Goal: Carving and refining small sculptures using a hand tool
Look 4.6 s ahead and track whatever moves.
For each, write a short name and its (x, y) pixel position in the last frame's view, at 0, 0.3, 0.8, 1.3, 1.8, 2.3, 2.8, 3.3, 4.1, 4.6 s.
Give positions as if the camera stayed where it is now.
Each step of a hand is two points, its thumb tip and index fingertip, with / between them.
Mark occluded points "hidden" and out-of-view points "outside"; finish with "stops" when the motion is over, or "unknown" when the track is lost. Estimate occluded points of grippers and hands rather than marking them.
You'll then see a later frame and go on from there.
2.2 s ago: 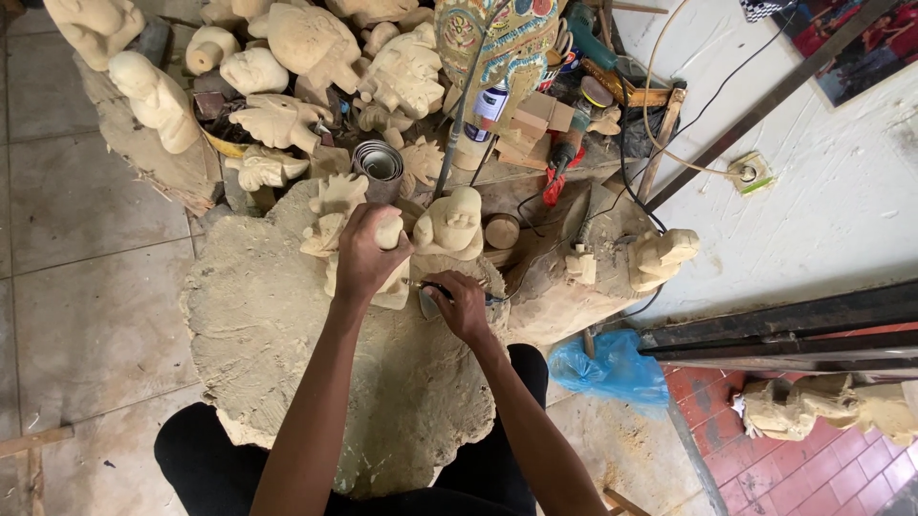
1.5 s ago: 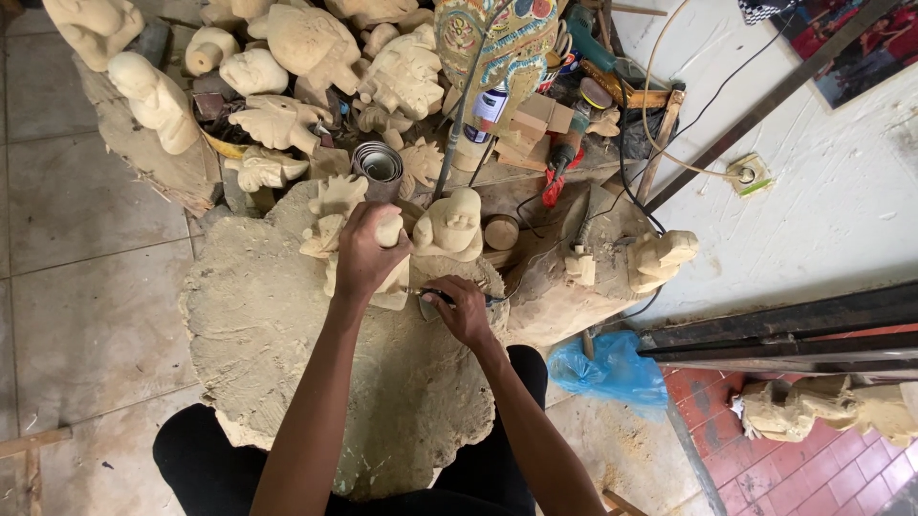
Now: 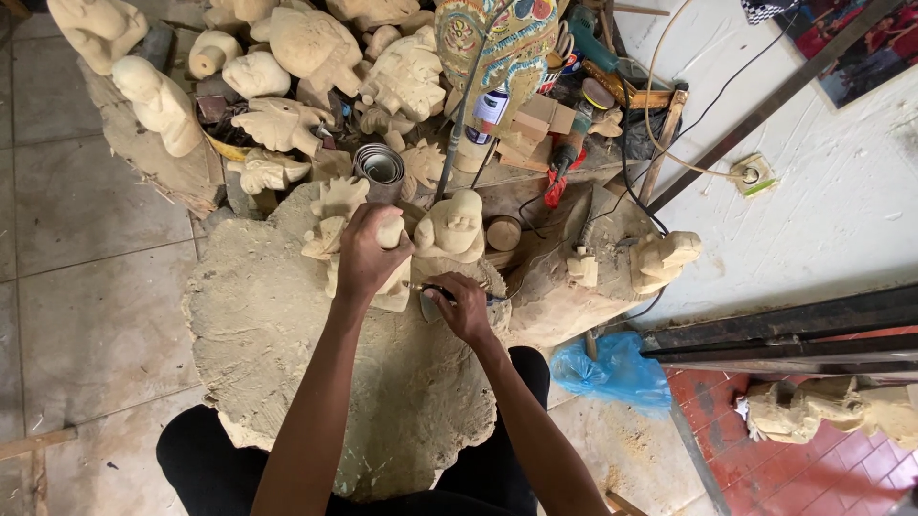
left hand: (404, 236)/(399, 211) (404, 237)/(399, 212) (404, 233)/(397, 211) (409, 236)/(399, 213) (413, 261)/(401, 220) (410, 259)/(389, 218) (409, 235)/(377, 206) (413, 232)/(381, 205) (406, 223)/(374, 199) (406, 224)/(373, 201)
right hand: (423, 289)/(424, 282) (422, 294)/(423, 286) (429, 283)/(431, 275) (430, 287)/(429, 283) (430, 292)/(433, 287) (426, 299)/(428, 291) (437, 281)/(436, 272) (431, 276)/(431, 269) (429, 281)/(429, 279) (436, 274)/(436, 271)

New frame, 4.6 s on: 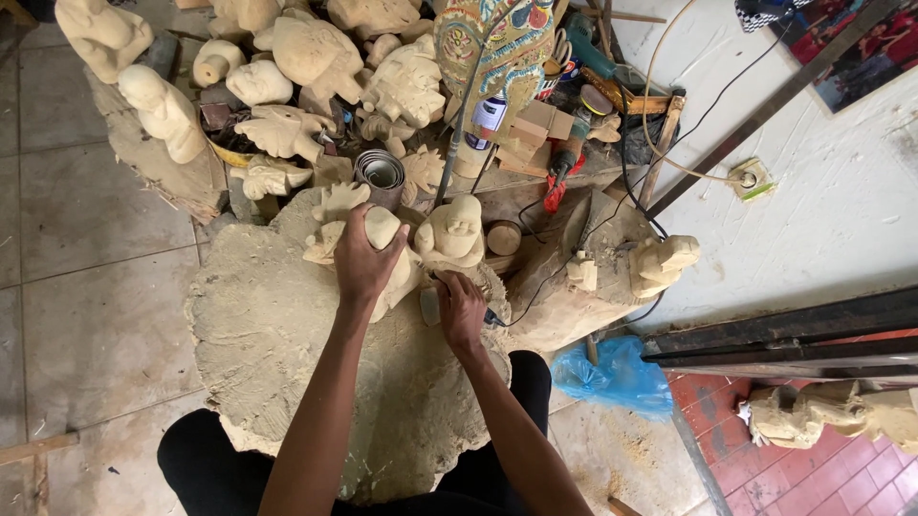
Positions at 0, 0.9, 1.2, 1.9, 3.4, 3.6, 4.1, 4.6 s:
left hand: (406, 229)/(373, 206) (402, 225)/(382, 212) (405, 230)/(385, 212) (392, 223)/(366, 209) (380, 251)/(357, 236) (384, 250)/(362, 235) (382, 248)/(359, 233) (384, 245)/(360, 227)
right hand: (436, 278)/(436, 275) (443, 289)/(443, 282) (441, 295)/(444, 288) (443, 294)/(446, 286) (446, 282)/(450, 273) (445, 284)/(448, 275) (437, 295)/(439, 289) (431, 305)/(436, 299)

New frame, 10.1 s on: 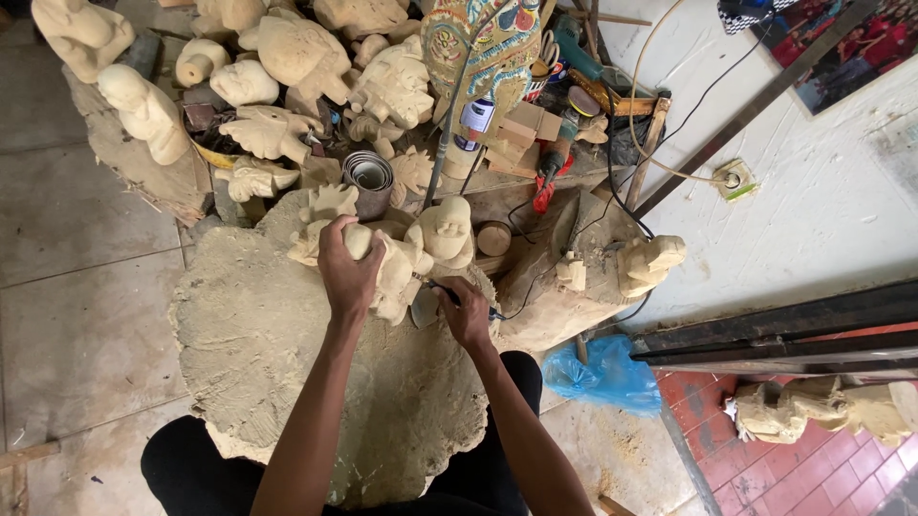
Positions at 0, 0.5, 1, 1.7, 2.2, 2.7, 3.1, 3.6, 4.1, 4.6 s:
right hand: (433, 287)/(433, 283) (431, 291)/(434, 285) (433, 290)/(435, 285) (440, 280)/(442, 273) (431, 289)/(435, 283) (425, 306)/(431, 296) (429, 296)/(433, 289) (435, 288)/(439, 281) (443, 276)/(447, 270) (439, 285)/(443, 278)

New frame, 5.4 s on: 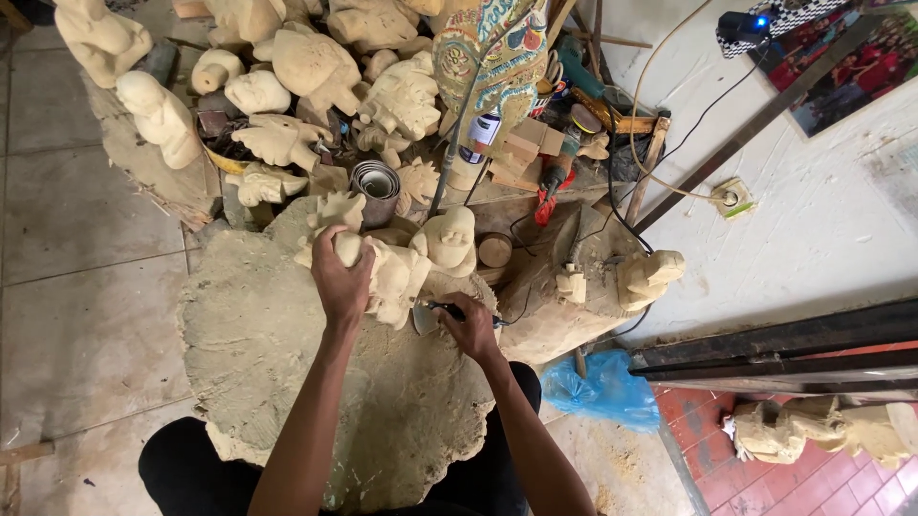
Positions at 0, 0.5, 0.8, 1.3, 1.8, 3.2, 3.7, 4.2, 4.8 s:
pale carved wooden figurine with a square base: (383, 274) (381, 276) (380, 276) (383, 282) (389, 282) (401, 284) (387, 291) stops
left hand: (370, 240)/(347, 225) (372, 246)/(348, 231) (372, 249)/(347, 234) (375, 258)/(353, 239) (386, 259)/(363, 238) (422, 270)/(419, 254) (408, 269)/(406, 254) (410, 273)/(408, 254) (411, 271)/(412, 264)
right hand: (432, 308)/(439, 300) (428, 292)/(431, 287) (431, 288)/(434, 284) (434, 281)/(436, 275) (437, 284)/(440, 277) (440, 295)/(441, 289) (432, 299)/(431, 292) stops

